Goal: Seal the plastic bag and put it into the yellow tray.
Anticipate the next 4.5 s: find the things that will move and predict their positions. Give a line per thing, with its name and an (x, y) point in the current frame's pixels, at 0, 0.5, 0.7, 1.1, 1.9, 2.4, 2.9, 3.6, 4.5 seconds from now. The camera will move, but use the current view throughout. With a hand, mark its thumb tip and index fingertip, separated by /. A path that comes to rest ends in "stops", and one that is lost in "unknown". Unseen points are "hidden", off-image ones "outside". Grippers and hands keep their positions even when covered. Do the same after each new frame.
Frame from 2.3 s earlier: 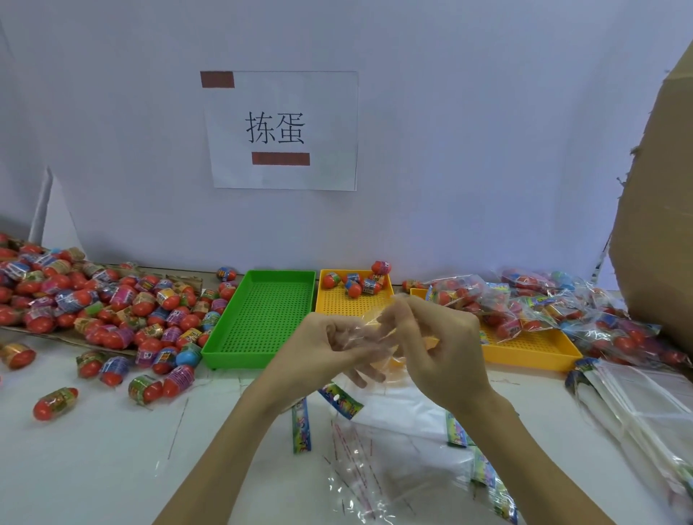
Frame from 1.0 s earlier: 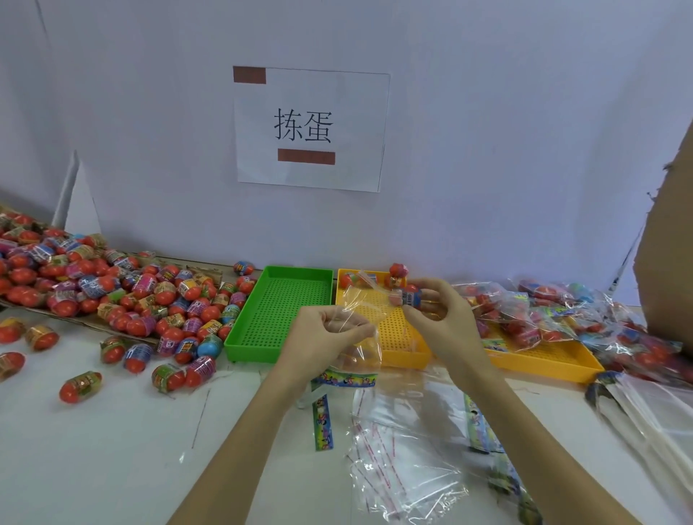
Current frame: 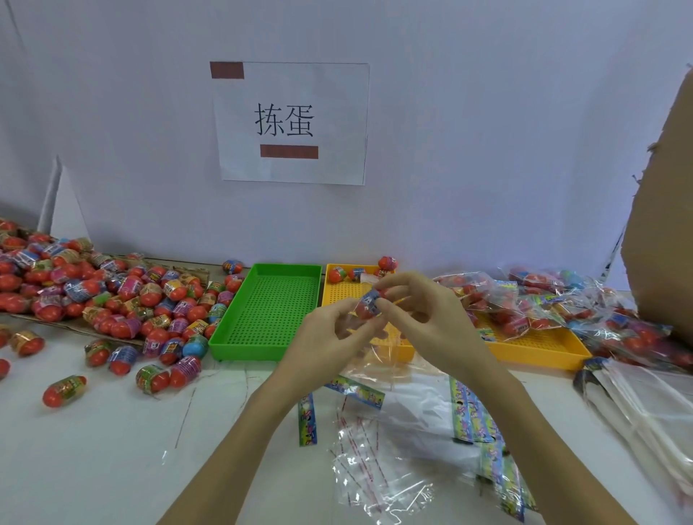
clear plastic bag with colorful header: (366, 352) (358, 353) (349, 343) (332, 332) (346, 335) (356, 347) (360, 355) (353, 361) (373, 353)
red toy egg with blue wrapper: (368, 304) (351, 353) (336, 344) (322, 339) (334, 341) (342, 353) (339, 357) (340, 356) (358, 354)
red toy egg with blue wrapper: (380, 278) (380, 278) (380, 278) (383, 287) (384, 275) (396, 287) (372, 309) (366, 326) (385, 350)
left hand: (386, 318)/(383, 311) (376, 321)/(375, 324) (353, 305)/(356, 319) (342, 297)/(339, 307) (348, 296)/(351, 305) (363, 315)/(365, 316) (366, 320)/(371, 321) (357, 307)/(369, 332) (386, 362)/(386, 313)
right hand: (380, 300)/(376, 288) (372, 303)/(357, 312) (408, 281)/(391, 284) (400, 297)/(382, 284) (373, 276)/(382, 267) (390, 291)/(393, 267) (382, 319)/(365, 295) (363, 334)/(367, 316) (375, 322)/(391, 315)

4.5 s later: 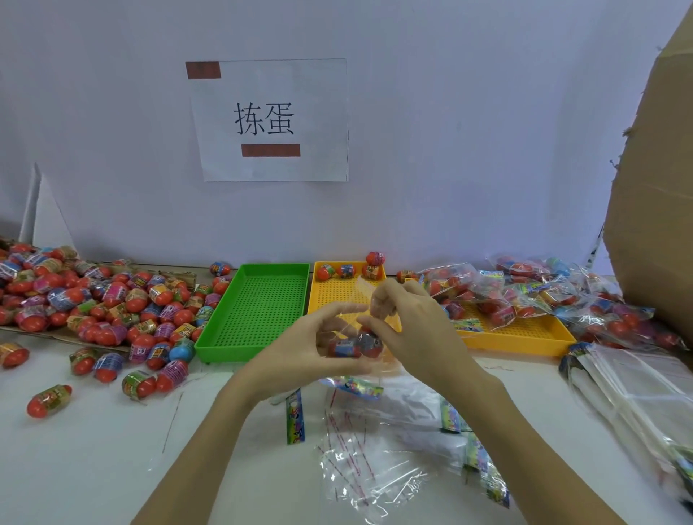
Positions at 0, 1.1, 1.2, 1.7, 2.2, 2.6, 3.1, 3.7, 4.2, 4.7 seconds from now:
clear plastic bag with colorful header: (357, 349) (353, 327) (351, 326) (352, 329) (356, 326) (359, 329) (359, 329) (369, 347) (345, 333) (337, 322)
red toy egg with blue wrapper: (342, 350) (341, 317) (337, 316) (346, 315) (348, 314) (349, 318) (353, 318) (356, 336) (330, 332) (321, 325)
red toy egg with blue wrapper: (369, 344) (368, 327) (363, 325) (371, 324) (372, 315) (375, 321) (375, 321) (384, 343) (351, 331) (341, 320)
left hand: (370, 356)/(370, 308) (361, 331)/(338, 319) (356, 329)/(334, 312) (359, 329)/(346, 308) (350, 311)/(340, 307) (356, 316)/(341, 314) (353, 313)/(342, 311) (379, 336)/(366, 300) (369, 343)/(361, 301) (360, 330)/(343, 298)
right hand: (358, 317)/(374, 310) (373, 311)/(375, 313) (366, 316)/(369, 311) (376, 306)/(376, 308) (368, 316)/(377, 301) (373, 316)/(374, 309) (374, 323)/(373, 306) (371, 312)/(368, 312) (395, 257)/(382, 263) (386, 267)/(366, 249)

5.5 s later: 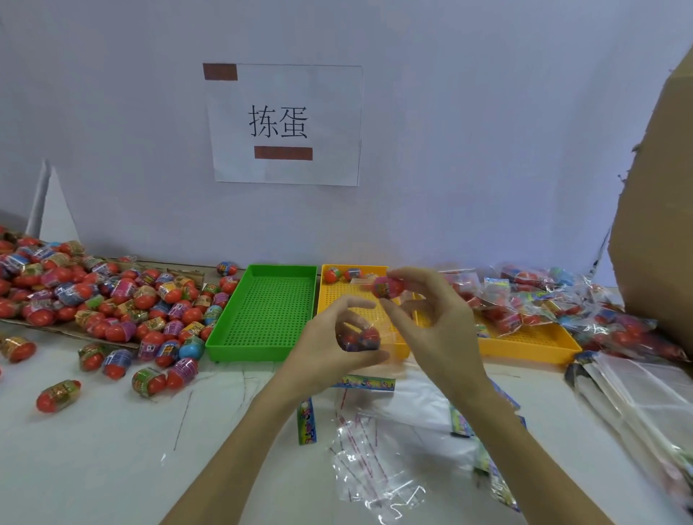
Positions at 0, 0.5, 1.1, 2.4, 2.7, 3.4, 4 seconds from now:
clear plastic bag with colorful header: (363, 341) (371, 345) (377, 355) (371, 344) (374, 352) (337, 327) (355, 345)
red toy egg with blue wrapper: (350, 340) (356, 346) (361, 365) (356, 360) (361, 369) (327, 347) (339, 363)
red toy egg with blue wrapper: (369, 339) (376, 344) (385, 363) (381, 358) (385, 366) (349, 339) (361, 359)
red toy egg with pink wrapper: (387, 287) (377, 311) (369, 331) (374, 328) (366, 333) (324, 314) (341, 327)
red toy egg with gold wrapper: (394, 279) (394, 279) (394, 279) (394, 279) (394, 279) (366, 282) (393, 284)
left hand: (390, 354)/(377, 308) (394, 356)/(380, 318) (388, 338)/(393, 322) (386, 341)/(382, 300) (394, 341)/(390, 309) (355, 313)/(343, 295) (377, 327)/(362, 302)
right hand: (384, 302)/(389, 277) (382, 317)/(373, 295) (383, 316)/(377, 319) (385, 316)/(378, 302) (382, 315)/(371, 301) (378, 284)/(369, 275) (407, 284)/(398, 272)

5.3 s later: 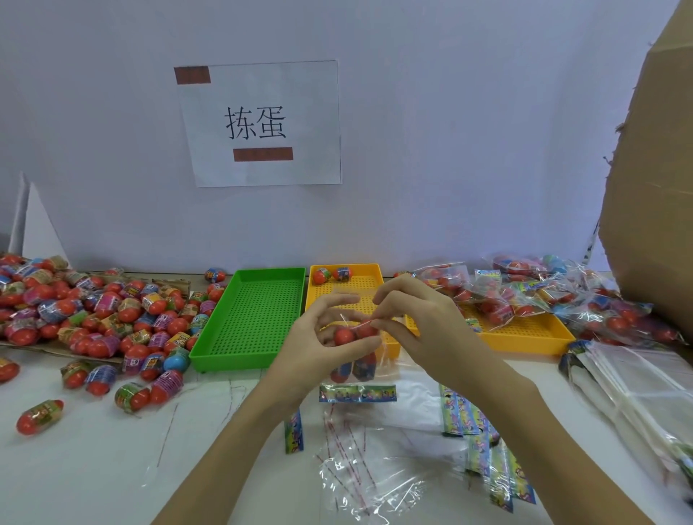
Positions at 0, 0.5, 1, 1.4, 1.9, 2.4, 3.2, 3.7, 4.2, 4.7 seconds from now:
clear plastic bag with colorful header: (356, 355) (348, 355) (348, 357) (353, 354) (357, 342) (355, 351) (373, 378) (376, 379) (376, 387) (371, 385)
red toy egg with blue wrapper: (341, 369) (329, 363) (328, 362) (334, 365) (344, 357) (341, 369) (360, 391) (362, 393) (362, 401) (356, 396)
red toy egg with blue wrapper: (365, 367) (354, 368) (350, 372) (357, 371) (367, 359) (367, 371) (387, 395) (389, 394) (390, 406) (383, 405)
red toy egg with pink wrapper: (343, 338) (342, 337) (344, 337) (342, 337) (342, 334) (342, 345) (365, 361) (366, 365) stops
red toy egg with gold wrapper: (365, 333) (365, 337) (365, 342) (364, 338) (364, 331) (365, 340) (387, 367) (388, 367) (389, 378) (390, 374)
left hand: (379, 336)/(362, 298) (354, 314)/(355, 312) (351, 305)/(346, 313) (341, 299)/(345, 317) (342, 304)/(342, 306) (344, 309)/(342, 314) (361, 316)/(358, 311) (358, 318)/(362, 318) (356, 316)/(365, 325) (362, 326)/(369, 321)
right hand: (377, 319)/(380, 319) (372, 329)/(372, 323) (360, 346)/(372, 324) (367, 316)/(376, 291) (377, 301)/(376, 309) (361, 312)/(370, 311) (369, 311)/(369, 306) (369, 320)/(366, 310) (363, 323)/(367, 318) (377, 318)/(373, 314)

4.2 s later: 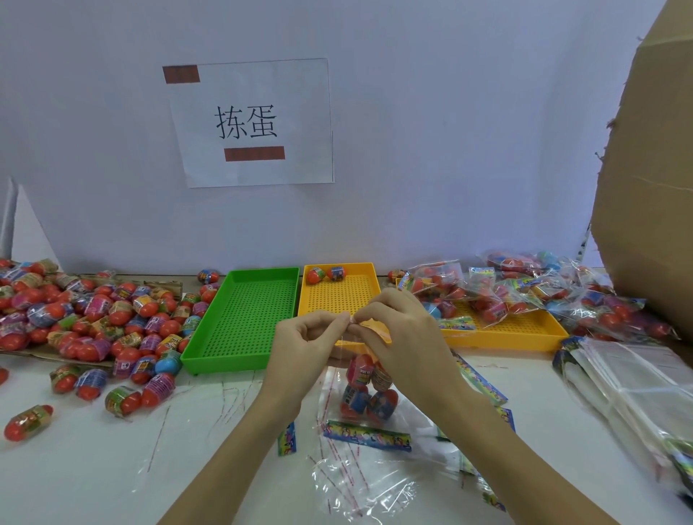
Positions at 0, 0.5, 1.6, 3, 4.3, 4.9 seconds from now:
clear plastic bag with colorful header: (368, 388) (363, 386) (351, 359) (369, 352) (365, 346) (364, 347)
red toy egg with blue wrapper: (354, 402) (348, 397) (336, 379) (356, 367) (352, 361) (349, 360)
red toy egg with blue wrapper: (382, 406) (375, 405) (361, 376) (382, 361) (379, 355) (377, 354)
red toy egg with pink wrapper: (360, 370) (357, 368) (340, 349) (353, 337) (348, 329) (348, 329)
red toy egg with gold wrapper: (381, 378) (382, 374) (361, 346) (376, 333) (371, 327) (371, 328)
left hand: (347, 317)/(357, 325) (354, 326)/(360, 321) (325, 313)/(332, 307) (332, 317)/(333, 303) (322, 313)/(326, 300) (317, 317)/(328, 309)
right hand: (355, 323)/(359, 318) (368, 318)/(365, 314) (395, 326)/(383, 328) (399, 305)/(389, 302) (396, 303)/(383, 295) (401, 310)/(389, 306)

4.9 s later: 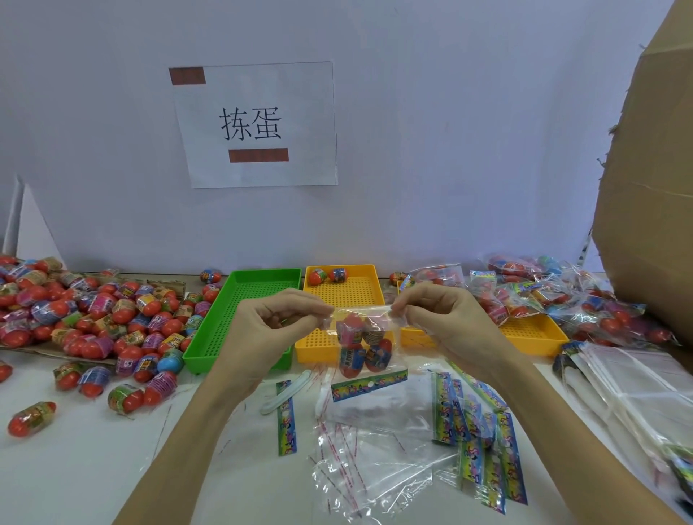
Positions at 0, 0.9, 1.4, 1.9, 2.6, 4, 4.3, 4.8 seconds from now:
clear plastic bag with colorful header: (365, 349) (333, 334) (324, 330) (327, 331) (339, 336) (363, 336) (362, 357) (365, 353)
red toy egg with blue wrapper: (351, 360) (319, 347) (312, 343) (315, 344) (325, 349) (351, 349) (345, 370) (350, 368)
red toy egg with blue wrapper: (378, 355) (343, 343) (335, 336) (338, 338) (351, 344) (376, 344) (373, 362) (375, 356)
red toy egg with pink wrapper: (350, 330) (328, 319) (319, 313) (321, 315) (331, 317) (344, 320) (341, 343) (339, 340)
red toy egg with gold wrapper: (372, 329) (348, 317) (338, 310) (341, 311) (353, 315) (368, 316) (363, 333) (361, 330)
thin adhesive backing strip: hidden (384, 305) (412, 298) (442, 327) hidden hidden hidden hidden
left hand: (319, 318)/(330, 310) (317, 307)/(314, 294) (309, 300)/(306, 287) (309, 301)/(307, 288) (315, 308)/(315, 292) (330, 307)/(332, 314) (351, 314)/(349, 320) (346, 313)/(347, 316)
right hand: (403, 311)/(391, 308) (397, 319)/(388, 299) (421, 296)/(419, 298) (453, 323)/(444, 327) (377, 290)/(363, 308) (385, 296)/(376, 291) (373, 303)/(367, 315) (371, 306)/(366, 317)

